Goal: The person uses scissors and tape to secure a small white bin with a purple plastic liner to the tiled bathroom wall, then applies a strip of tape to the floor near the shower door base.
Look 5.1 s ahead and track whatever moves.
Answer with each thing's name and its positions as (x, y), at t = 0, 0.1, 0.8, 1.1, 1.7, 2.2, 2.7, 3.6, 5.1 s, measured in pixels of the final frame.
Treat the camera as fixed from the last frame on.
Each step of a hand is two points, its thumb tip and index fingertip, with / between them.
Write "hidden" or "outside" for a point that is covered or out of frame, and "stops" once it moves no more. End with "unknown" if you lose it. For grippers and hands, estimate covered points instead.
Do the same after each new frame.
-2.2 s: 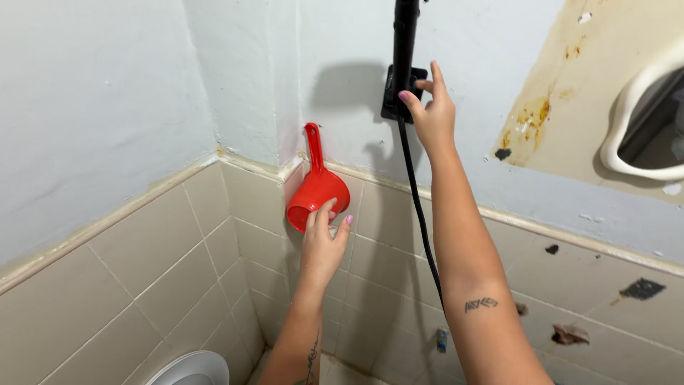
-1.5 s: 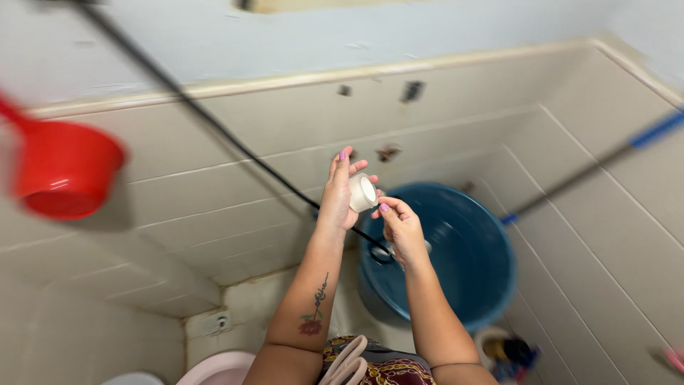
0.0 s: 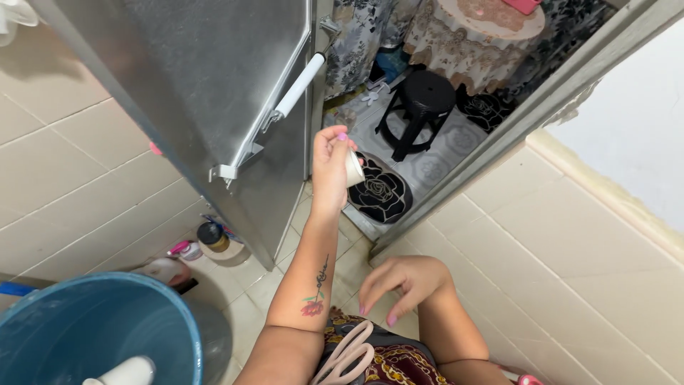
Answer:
roll of clear tape: (353, 169) (350, 161) (85, 188) (77, 163) (211, 203) (208, 207) (276, 199) (299, 139) (297, 155)
pale pink scissors: (342, 358) (342, 358) outside outside (163, 182) (186, 203) (360, 179) (365, 50) (371, 120)
frosted metal-framed door: (214, 107) (214, 107) (214, 107) (214, 107) (222, 103) (219, 121) (216, 92) (223, 74) (191, 92)
left hand: (343, 135)/(344, 130) (336, 130)/(335, 123) (35, 170)/(16, 156) (37, 128)/(32, 115) (209, 173)/(221, 159) (199, 180)/(203, 171) (284, 188)/(277, 181) (269, 128)/(274, 136) (272, 136)/(278, 142)
right hand: (388, 319)/(367, 308) (393, 325)/(368, 314) outside (146, 354)/(131, 364) (218, 230)/(218, 229) (232, 284)/(228, 272) (372, 210)/(367, 220) (341, 59)/(346, 64) (353, 141)/(360, 136)

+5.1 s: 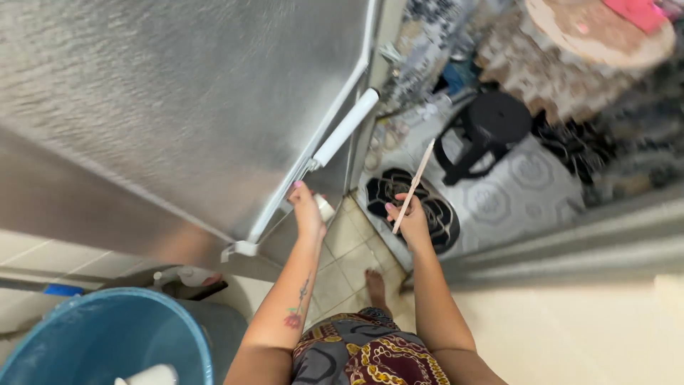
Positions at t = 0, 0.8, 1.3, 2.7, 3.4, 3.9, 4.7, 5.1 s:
roll of clear tape: (324, 207) (374, 347) (379, 338) hidden hidden hidden hidden hidden
pale pink scissors: (415, 184) outside (412, 384) outside outside outside outside outside
frosted metal-framed door: (214, 139) (391, 257) (429, 233) outside stops
left hand: (299, 186)/(305, 190) (374, 313)/(361, 285) (391, 310)/(401, 307) outside outside outside (172, 18)/(178, 4) outside
right hand: (389, 205)/(398, 197) outside outside outside outside outside outside outside

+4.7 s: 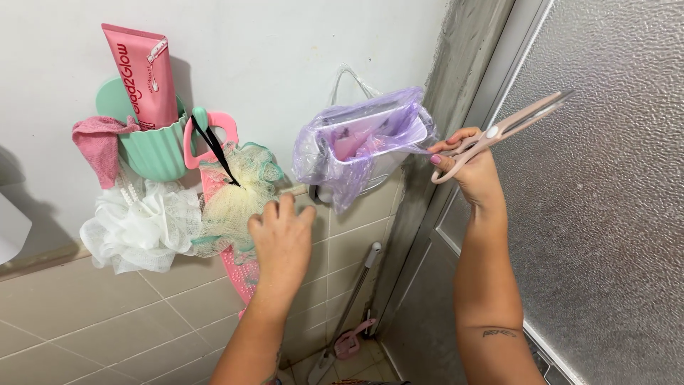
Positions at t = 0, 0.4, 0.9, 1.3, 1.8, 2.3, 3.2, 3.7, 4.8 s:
roll of clear tape: hidden hidden hidden hidden hidden (322, 252) (357, 327) outside outside
pale pink scissors: (494, 133) (523, 136) (523, 20) (463, 54) (461, 66) (508, 38) (405, 331) (482, 363) outside
left hand: (304, 222)/(311, 212) (397, 171)/(377, 146) (370, 202)/(372, 194) (377, 197)/(365, 181) (360, 198)/(364, 178) (343, 244)/(344, 236) (340, 297)/(352, 299) outside outside
right hand: (435, 158)/(453, 140) (455, 155)/(471, 141) (453, 45)/(455, 38) (407, 58)/(403, 62) (408, 66)/(405, 75) (443, 36)/(446, 35) (365, 353)/(378, 330) outside/(451, 380) outside

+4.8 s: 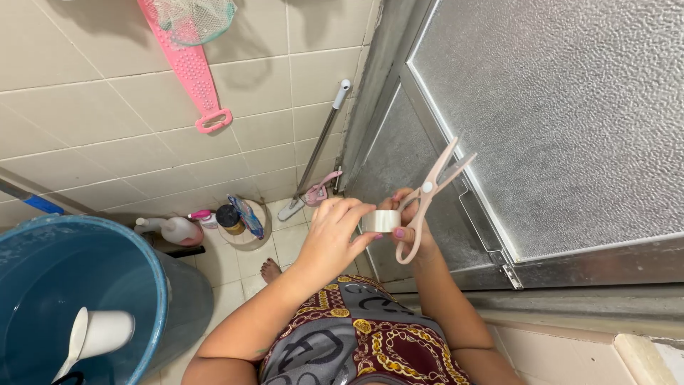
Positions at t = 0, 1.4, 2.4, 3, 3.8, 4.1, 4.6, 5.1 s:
roll of clear tape: (383, 220) (370, 240) (358, 230) (349, 233) (321, 191) (310, 176) (286, 163) (232, 154)
pale pink scissors: (426, 190) (414, 203) (407, 217) (390, 209) (372, 163) (352, 159) (325, 139) (314, 148)
strip of clear tape: hidden hidden hidden hidden hidden hidden (264, 138) (231, 127)
left hand: (376, 239)/(371, 208) (362, 259)/(354, 227) (342, 238)/(339, 222) (334, 237)/(329, 230) (297, 193)/(293, 189) (280, 174)/(280, 165) (231, 123)/(234, 110) (232, 116)/(236, 80)
right hand: (396, 231)/(395, 197) (385, 256)/(388, 216) (362, 252)/(380, 216) (354, 254)/(365, 215) (330, 209)/(345, 171) (321, 191)/(339, 163) (294, 165)/(314, 151) (279, 176)/(296, 156)

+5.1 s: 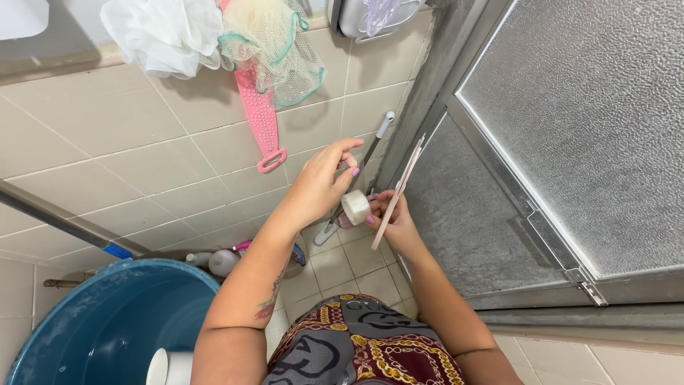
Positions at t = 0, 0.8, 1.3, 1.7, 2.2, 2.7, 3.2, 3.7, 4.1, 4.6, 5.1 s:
roll of clear tape: (356, 206) (365, 196) (375, 202) (373, 214) (370, 257) (369, 244) (368, 236) (387, 238) (367, 228) (400, 209) hidden
pale pink scissors: (400, 187) (416, 197) (417, 191) (414, 198) (417, 239) (414, 234) (435, 225) (462, 214) (479, 203) (475, 202) (457, 190)
strip of clear tape: (354, 183) (369, 176) (379, 174) (374, 179) (373, 200) (373, 214) (380, 206) (402, 210) (414, 194) (416, 193) (407, 173)
left hand: (353, 172)/(359, 143) (369, 167)/(387, 143) (385, 161)/(399, 140) (383, 156)/(396, 133) (357, 212)/(370, 204) (375, 256)/(364, 197) (378, 250)/(371, 189) (394, 252)/(379, 178) (369, 220)/(376, 202) (419, 207)/(413, 193) (407, 183)/(406, 174)
right hand: (369, 216)/(381, 196) (434, 233)/(416, 182) (439, 221)/(411, 178) (439, 228)/(413, 188) (445, 260)/(408, 241) (443, 259)/(408, 238) (469, 254)/(436, 217) (492, 240)/(458, 207) (505, 232)/(469, 196) (507, 227)/(462, 198) (500, 207)/(451, 201)

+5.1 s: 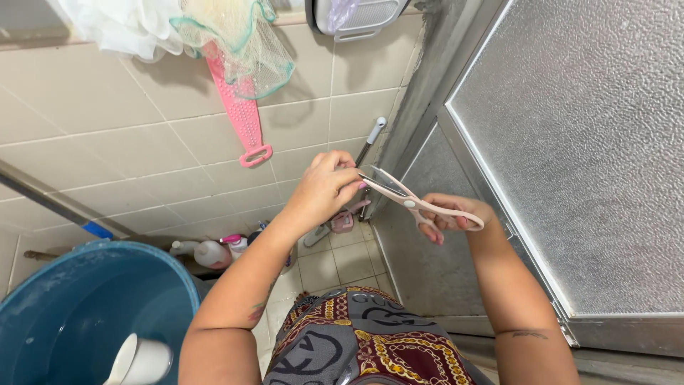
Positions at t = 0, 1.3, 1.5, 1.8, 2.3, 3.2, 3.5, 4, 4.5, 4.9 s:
roll of clear tape: hidden (301, 116) (304, 88) (294, 73) (344, 67) (329, 36) outside hidden hidden hidden
pale pink scissors: (411, 202) (305, 246) (273, 276) (349, 104) stops
strip of clear tape: (361, 179) (328, 123) (330, 95) (325, 76) (373, 52) outside outside outside outside outside
left hand: (359, 189)/(360, 180) (321, 120)/(321, 122) (321, 91)/(325, 92) (315, 72)/(317, 73) (352, 43)/(357, 52) (343, 31)/(349, 16) outside outside outside outside
right hand: (460, 225)/(414, 214) (327, 242)/(310, 232) (282, 266)/(264, 268) (289, 204)/(276, 192) (399, 77)/(396, 64) outside outside outside outside outside

